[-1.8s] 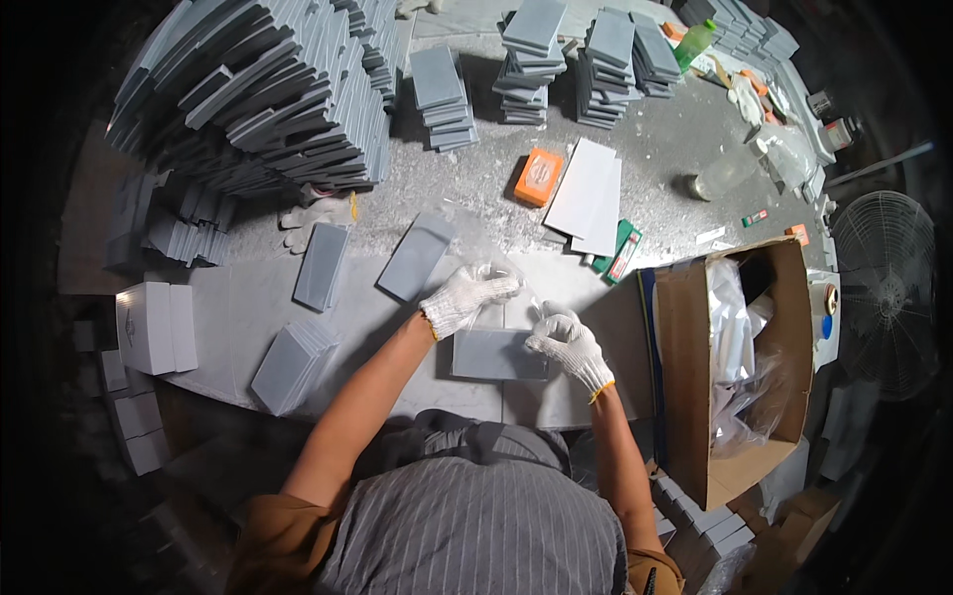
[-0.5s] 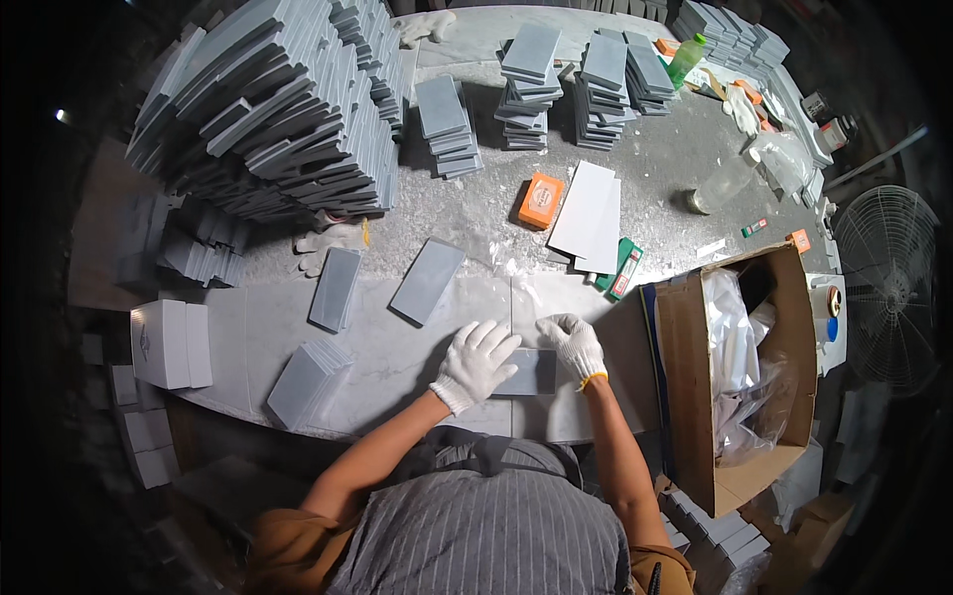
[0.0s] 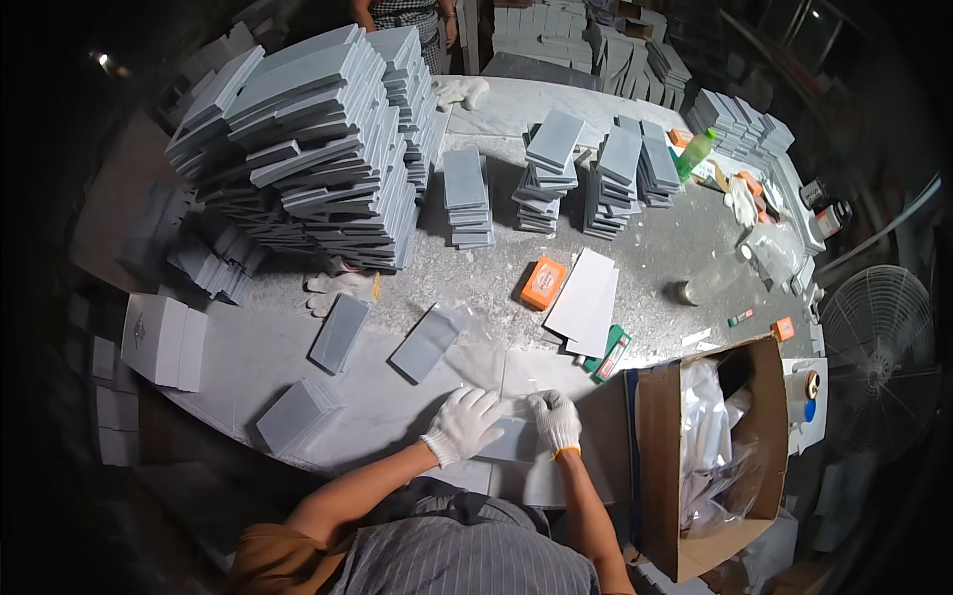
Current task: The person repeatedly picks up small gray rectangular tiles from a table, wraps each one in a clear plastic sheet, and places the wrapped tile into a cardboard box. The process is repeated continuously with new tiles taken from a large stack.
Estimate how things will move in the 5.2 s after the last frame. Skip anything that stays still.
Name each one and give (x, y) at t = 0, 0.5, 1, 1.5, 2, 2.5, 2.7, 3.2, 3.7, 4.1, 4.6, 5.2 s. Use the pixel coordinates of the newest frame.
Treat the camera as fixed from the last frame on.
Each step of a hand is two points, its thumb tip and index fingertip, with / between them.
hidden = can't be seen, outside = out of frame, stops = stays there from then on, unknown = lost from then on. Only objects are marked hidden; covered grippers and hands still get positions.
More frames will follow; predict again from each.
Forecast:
clear plastic strip: (499, 379) (497, 382) (503, 397) (511, 392) (503, 371) (499, 363) (500, 364) (490, 366) (492, 369) (509, 358) (528, 395) (485, 486)
gray rectangular tile: (463, 177) (463, 177) (463, 173) (460, 174) (497, 432) stops
left hand: (501, 432)/(507, 402) (508, 415)/(505, 398) (484, 188)/(450, 173) (477, 190)/(446, 166) (472, 455)/(501, 414) (478, 456)/(511, 427) (482, 456)/(515, 428) (490, 458)/(516, 419) (482, 401)/(456, 354) (484, 364)/(486, 355) (486, 429)/(490, 413) (466, 485)/(478, 470)
right hand: (531, 399)/(535, 402) (534, 394)/(537, 400) (532, 399)/(535, 409) (534, 396)/(536, 403) (531, 387)/(536, 399) (532, 384)/(536, 398) (532, 383)/(536, 398) (529, 388)/(530, 396) (533, 377)/(524, 373) (548, 376)/(549, 366) (548, 454)/(544, 442) (494, 510)/(495, 500)

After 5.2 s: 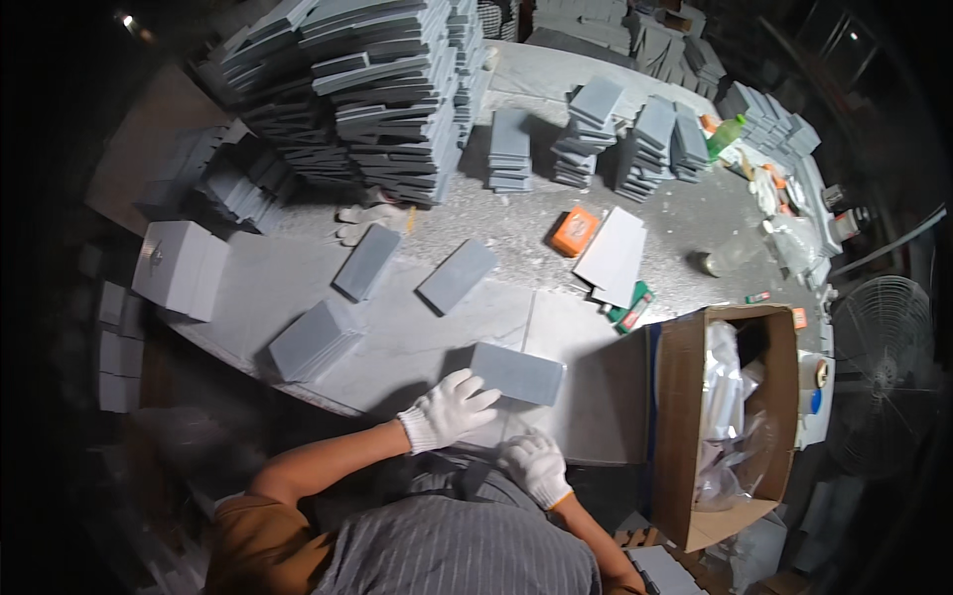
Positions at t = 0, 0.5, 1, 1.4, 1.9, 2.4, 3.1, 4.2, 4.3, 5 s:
clear plastic strip: (499, 431) (506, 427) (505, 427) (508, 433) (513, 434) (521, 434) (507, 431) (498, 424) (502, 415) (538, 323)
gray rectangular tile: (511, 132) (511, 132) (511, 132) (511, 132) (515, 129) (512, 130) (518, 323) (522, 375) stops
left hand: (481, 427)/(495, 412) (476, 439)/(484, 430) (480, 418)/(489, 414) (521, 329)/(521, 316) (534, 153)/(500, 130) (530, 147)/(496, 129) (505, 355)/(526, 297) (455, 403)/(472, 328) (459, 402)/(466, 338) (547, 305)/(553, 297)
right hand: (504, 460)/(507, 449) (527, 424)/(559, 414) (530, 420)/(525, 421) (529, 425)/(523, 427) (526, 432)/(522, 433) (534, 422)/(529, 426) (530, 424)/(525, 428) (552, 423)/(535, 429) (566, 402)/(553, 415) (542, 379)/(560, 351)

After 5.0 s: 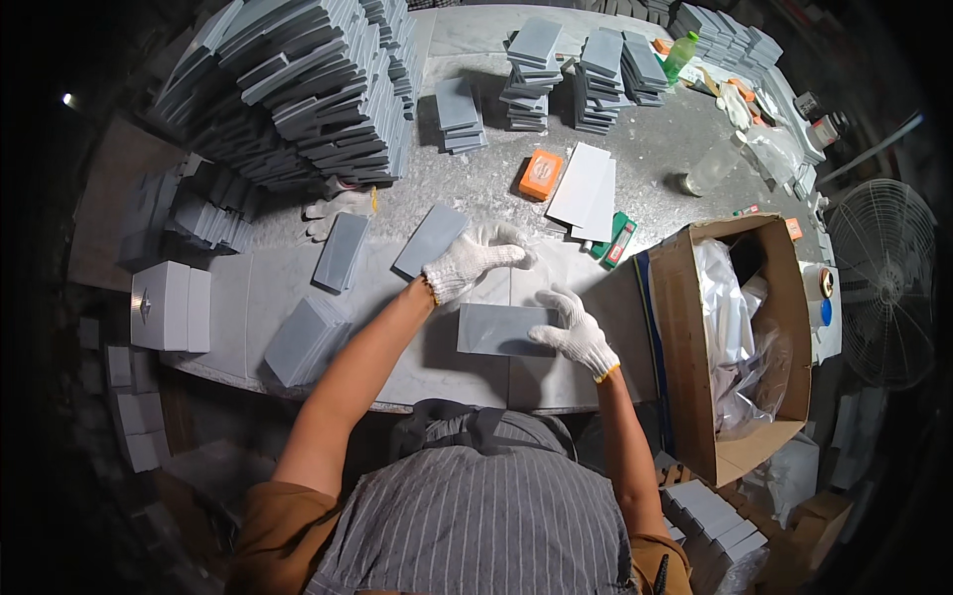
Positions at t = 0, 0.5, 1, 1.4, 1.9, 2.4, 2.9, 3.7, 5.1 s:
clear plastic strip: (517, 275) (510, 288) (509, 299) (525, 320) (525, 318) (534, 303) (530, 279) (507, 288) (515, 329)
gray rectangular tile: (456, 103) (456, 103) (456, 103) (457, 98) (452, 107) (497, 309) (510, 336) stops
left hand: (520, 255)/(525, 245) (489, 299)/(485, 299) (483, 283)/(475, 287) (486, 114)/(448, 107) (473, 116)/(437, 102) (477, 332)/(505, 280) (503, 361)/(519, 305) (478, 298)/(471, 287) (493, 361)/(503, 313)
right hand: (533, 331)/(548, 300) (546, 290)/(541, 301) (552, 295)/(547, 310) (550, 304)/(544, 315) (551, 308)/(545, 317) (543, 297)/(537, 311) (550, 289)/(547, 301) (550, 275)/(539, 271) (526, 367)/(537, 300)

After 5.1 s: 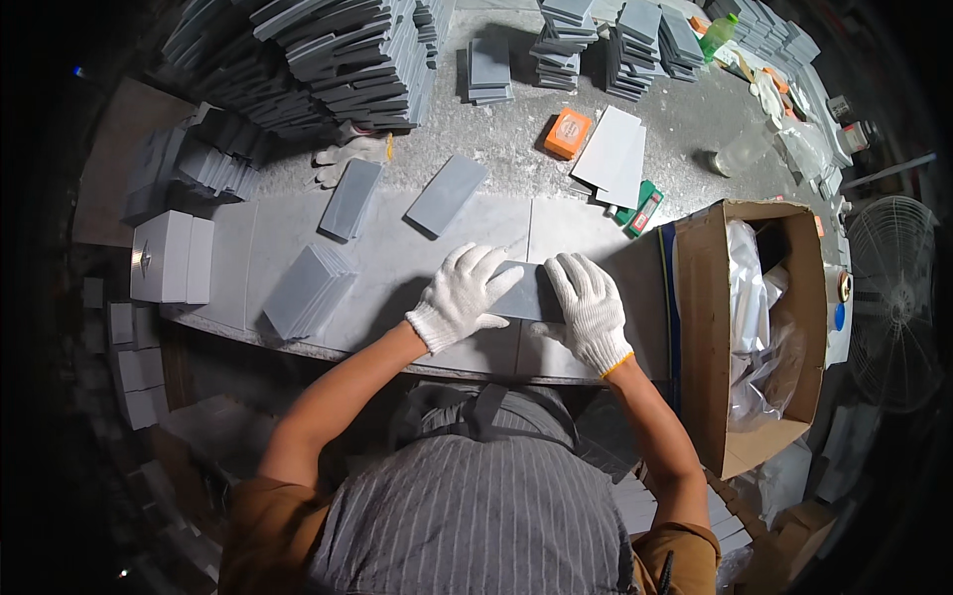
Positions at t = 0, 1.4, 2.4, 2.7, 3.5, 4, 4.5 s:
stack of gray tiles: (521, 292) (527, 295) (355, 313) (366, 320) stops
gray rectangular tile: (521, 292) (529, 297) (369, 314) hidden hidden hidden hidden
left hand: (502, 323)/(517, 272) (507, 290)/(490, 248) (373, 332)/(347, 316) (501, 367)/(490, 364) (561, 378)/(558, 372) (740, 373)/(735, 312) (765, 375)/(744, 364)
right hand: (537, 331)/(554, 261) (554, 308)/(581, 283) (413, 316)/(433, 281) (566, 320)/(565, 305) (752, 399)/(758, 398) (746, 392)/(756, 386) (727, 404)/(732, 392)

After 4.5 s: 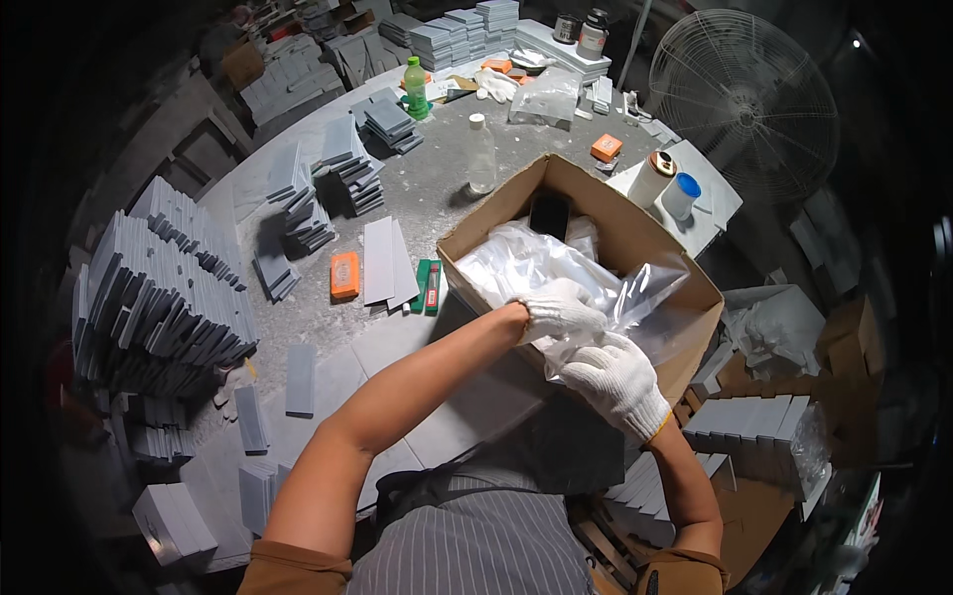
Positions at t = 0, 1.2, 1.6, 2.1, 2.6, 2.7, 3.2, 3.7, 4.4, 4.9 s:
clear plastic strip: (618, 312) (556, 277) (416, 242) (196, 342) (368, 359) (389, 384) (285, 452) (362, 455) (400, 421) (391, 427)
left hand: (607, 324)/(587, 330) (569, 288)/(570, 300) (343, 229)/(352, 233) (246, 329)/(246, 334) (388, 387)/(385, 383) (392, 401)/(395, 396) (385, 436)/(384, 426) (305, 433)/(301, 431) (356, 439)/(347, 402) (338, 396)/(335, 392)
right hand: (578, 380)/(568, 371) (579, 305)/(582, 300) (641, 327)/(637, 322) (652, 305)/(661, 284) (463, 432)/(460, 356) (432, 435)/(409, 359) (399, 432)/(392, 411) (454, 422)/(462, 437) (471, 421)/(473, 427) (480, 425)/(478, 433)

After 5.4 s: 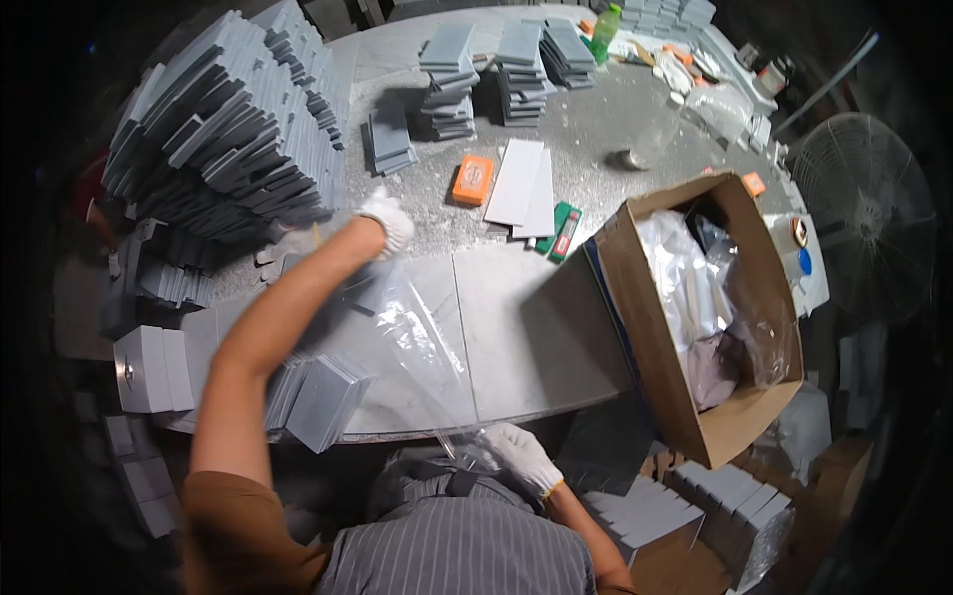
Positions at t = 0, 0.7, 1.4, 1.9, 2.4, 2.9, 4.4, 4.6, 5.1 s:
clear plastic strip: (417, 345) (488, 342) (492, 346) (501, 338) (505, 339) (506, 336) (514, 305) stops
left hand: (387, 245)/(387, 244) (506, 313)/(505, 295) (518, 386)/(531, 356) (518, 384)/(525, 362) (507, 403)/(518, 371) (471, 428)/(478, 402) (417, 142)/(381, 135) (415, 139)/(379, 132) (404, 146)/(375, 133)
right hand: (487, 434)/(481, 443) (523, 461)/(525, 465) (529, 431)/(537, 420) (495, 294)/(516, 284) (507, 273)/(517, 259) (486, 323)/(484, 296) (490, 314)/(493, 292) (491, 314)/(496, 293) (492, 304)/(494, 288)

